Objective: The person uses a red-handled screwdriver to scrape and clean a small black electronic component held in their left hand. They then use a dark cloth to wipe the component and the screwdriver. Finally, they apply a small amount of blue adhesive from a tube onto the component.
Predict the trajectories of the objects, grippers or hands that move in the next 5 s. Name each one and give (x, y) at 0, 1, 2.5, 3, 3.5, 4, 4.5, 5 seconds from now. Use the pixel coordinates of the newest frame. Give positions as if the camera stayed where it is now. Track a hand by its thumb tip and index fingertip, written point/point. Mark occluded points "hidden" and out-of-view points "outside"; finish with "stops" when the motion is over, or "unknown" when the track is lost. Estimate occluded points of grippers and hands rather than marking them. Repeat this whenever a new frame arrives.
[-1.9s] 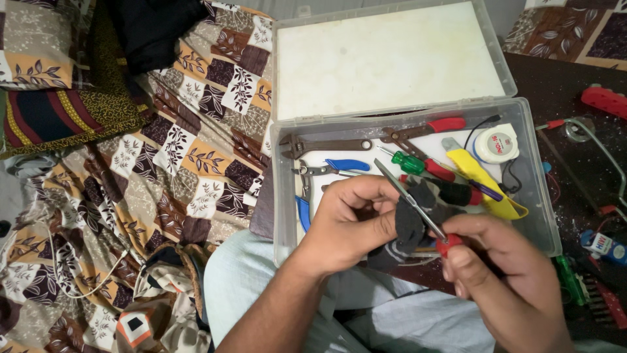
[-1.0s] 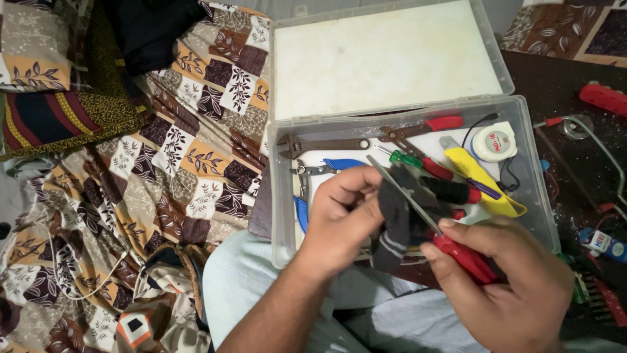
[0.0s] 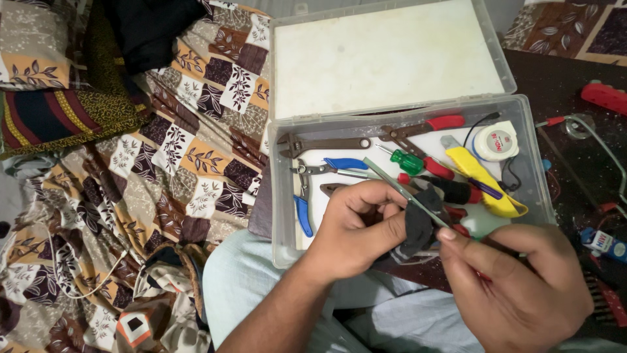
red-handled screwdriver: (437, 221) (447, 231) (460, 235) (460, 225) (429, 236) (428, 243) (427, 252) (431, 254)
dark sock cloth with gray stripes: (421, 224) (426, 228) (395, 209) (380, 216) (367, 232) (380, 246) (384, 255) (388, 254)
left hand: (410, 221)/(413, 218) (423, 231)/(422, 214) (385, 185)/(397, 182) (363, 191)/(375, 159) (341, 205)/(393, 206) (386, 201)/(399, 197) (390, 221)/(392, 218) (391, 219)/(395, 216)
right hand: (445, 239)/(457, 235) (455, 249)/(456, 220) (489, 234)/(467, 225) (476, 242)/(467, 205) (433, 248)/(440, 217) (431, 250)/(426, 255) (430, 258)/(436, 241) (429, 261)/(442, 232)

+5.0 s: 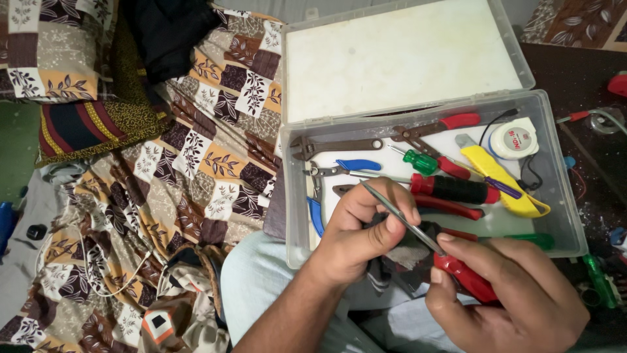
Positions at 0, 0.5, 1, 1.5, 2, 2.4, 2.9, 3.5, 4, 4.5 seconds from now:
red-handled screwdriver: (442, 258) (444, 255) (442, 248) (432, 234) (434, 237) (442, 253) (440, 251) (447, 249) (440, 243) (427, 247)
dark sock cloth with gray stripes: (396, 258) (397, 256) (397, 254) (397, 255) (395, 253) (394, 255) (393, 254) (405, 260) (414, 267) (398, 242)
left hand: (398, 222)/(403, 219) (399, 219)/(404, 214) (397, 211)/(407, 209) (396, 213)/(410, 213) (397, 212)/(400, 207) (397, 220)/(398, 212) (400, 217)/(402, 208) (423, 230)/(442, 231) (429, 224)/(440, 232) (367, 192)/(374, 189)
right hand: (440, 265)/(452, 236) (440, 266)/(451, 242) (438, 260)/(455, 235) (448, 255)/(451, 241) (445, 255)/(453, 236) (439, 276)/(442, 239) (447, 275)/(437, 238) (466, 264)/(455, 213) (456, 255)/(454, 232) (444, 255)/(445, 243)

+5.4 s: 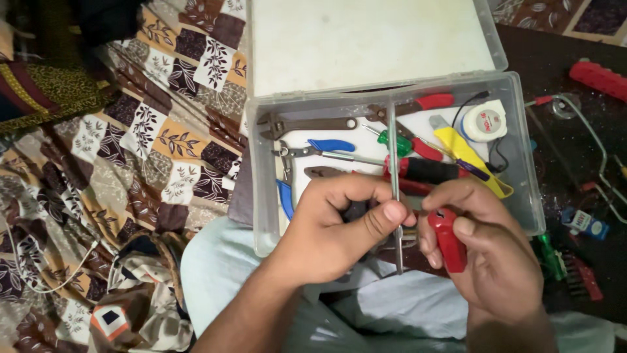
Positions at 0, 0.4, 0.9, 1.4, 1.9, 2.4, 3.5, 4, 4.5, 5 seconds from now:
red-handled screwdriver: (447, 235) (498, 189) (500, 202) (491, 201) (456, 217) (453, 222) (442, 213) (438, 212) (520, 198) (490, 194)
dark sock cloth with gray stripes: (359, 213) (382, 261) (390, 277) (382, 278) (377, 280) (392, 289) (364, 258) (380, 225) (433, 213) (408, 254)
left hand: (400, 209)/(403, 218) (410, 226)/(395, 256) (413, 247)/(385, 275) (411, 243)/(386, 273) (416, 238)/(395, 267) (424, 251)/(391, 277) (385, 200)/(390, 226) (372, 189)/(378, 185) (393, 228)/(401, 223) (403, 255)/(425, 229)
right hand: (468, 221)/(433, 203) (477, 199)/(487, 201) (492, 188)/(510, 184) (485, 193)/(497, 193) (458, 213)/(464, 207) (445, 207)/(459, 218) (439, 213)/(452, 194) (410, 222)/(416, 207) (486, 195)/(493, 188) (454, 191)/(462, 172)

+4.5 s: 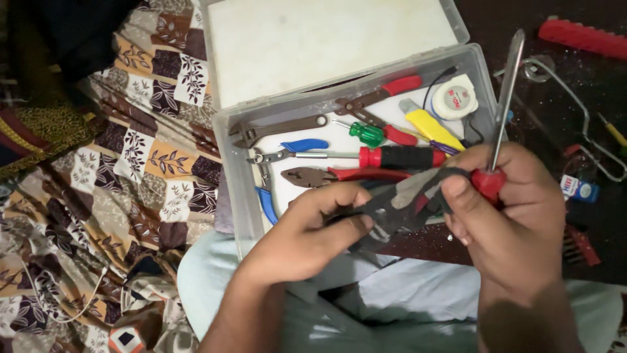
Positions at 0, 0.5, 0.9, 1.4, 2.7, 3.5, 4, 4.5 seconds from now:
red-handled screwdriver: (488, 178) (461, 177) (410, 196) (393, 220) (388, 223) (390, 239) stops
dark sock cloth with gray stripes: (404, 205) (384, 249) (335, 187) (342, 191) (336, 187) (341, 191) (340, 187) (345, 186)
left hand: (367, 225)/(375, 218) (378, 251)/(399, 221) (329, 176)/(339, 158) (330, 190)/(340, 183) (332, 199)/(328, 191) (331, 210)/(334, 193) (331, 213)/(320, 213) (336, 218)/(334, 197)
right hand: (453, 180)/(460, 171) (425, 178)/(429, 157) (408, 212)/(405, 171) (406, 229)/(391, 214) (389, 236)/(386, 214) (405, 233)/(383, 238) (405, 234)/(389, 234) (403, 229)/(384, 233)

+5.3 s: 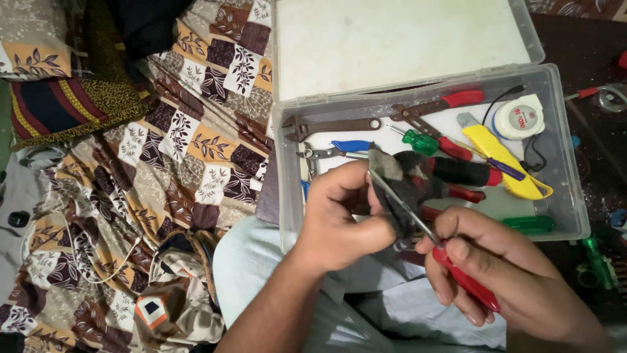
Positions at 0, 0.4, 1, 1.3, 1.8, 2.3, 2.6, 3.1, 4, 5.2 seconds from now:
red-handled screwdriver: (441, 249) (438, 246) (447, 248) (443, 249) (442, 246) (446, 246) (453, 254) (449, 242) (439, 216) (452, 229)
dark sock cloth with gray stripes: (400, 193) (393, 195) (406, 192) (403, 192) (397, 195) (401, 198) (415, 203) (418, 197) (430, 199) (425, 199)
left hand: (392, 219)/(379, 211) (380, 206)/(366, 210) (395, 213)/(395, 201) (393, 217)/(384, 207) (387, 207)/(379, 209) (386, 206)/(393, 206) (398, 219)/(411, 196) (413, 224)/(412, 218) (422, 222)/(415, 220) (418, 217)/(413, 213)
right hand: (458, 237)/(433, 246) (453, 239)/(432, 244) (469, 227)/(432, 244) (463, 230)/(435, 245) (460, 228)/(431, 242) (464, 230)/(436, 241) (471, 224)/(442, 254) (472, 230)/(446, 240) (447, 239)/(462, 220) (437, 238)/(473, 222)

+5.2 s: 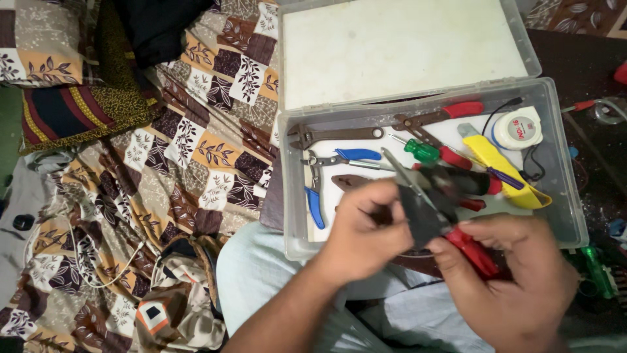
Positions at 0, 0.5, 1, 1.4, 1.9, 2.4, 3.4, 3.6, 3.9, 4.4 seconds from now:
red-handled screwdriver: (453, 233) (440, 237) (448, 224) (463, 223) (483, 190) (475, 200) (457, 141) (445, 133) (439, 136) (445, 135)
dark sock cloth with gray stripes: (426, 204) (370, 180) (348, 168) (336, 166) (274, 154) (275, 157) (281, 156) (277, 161) (278, 164) (282, 163)
left hand: (420, 221)/(415, 217) (350, 170)/(356, 153) (329, 152)/(348, 141) (305, 152)/(323, 143) (232, 144)/(253, 132) (240, 140)/(261, 132) (249, 140)/(263, 133) (250, 145)/(265, 141) stops
right hand: (438, 242)/(473, 226) (423, 241)/(460, 237) (452, 233)/(459, 218) (488, 210)/(448, 209) (472, 208)/(480, 171) (487, 208)/(507, 178) (472, 151)/(459, 131) (460, 143)/(448, 122) (454, 144)/(444, 119) (569, 192)/(553, 185)

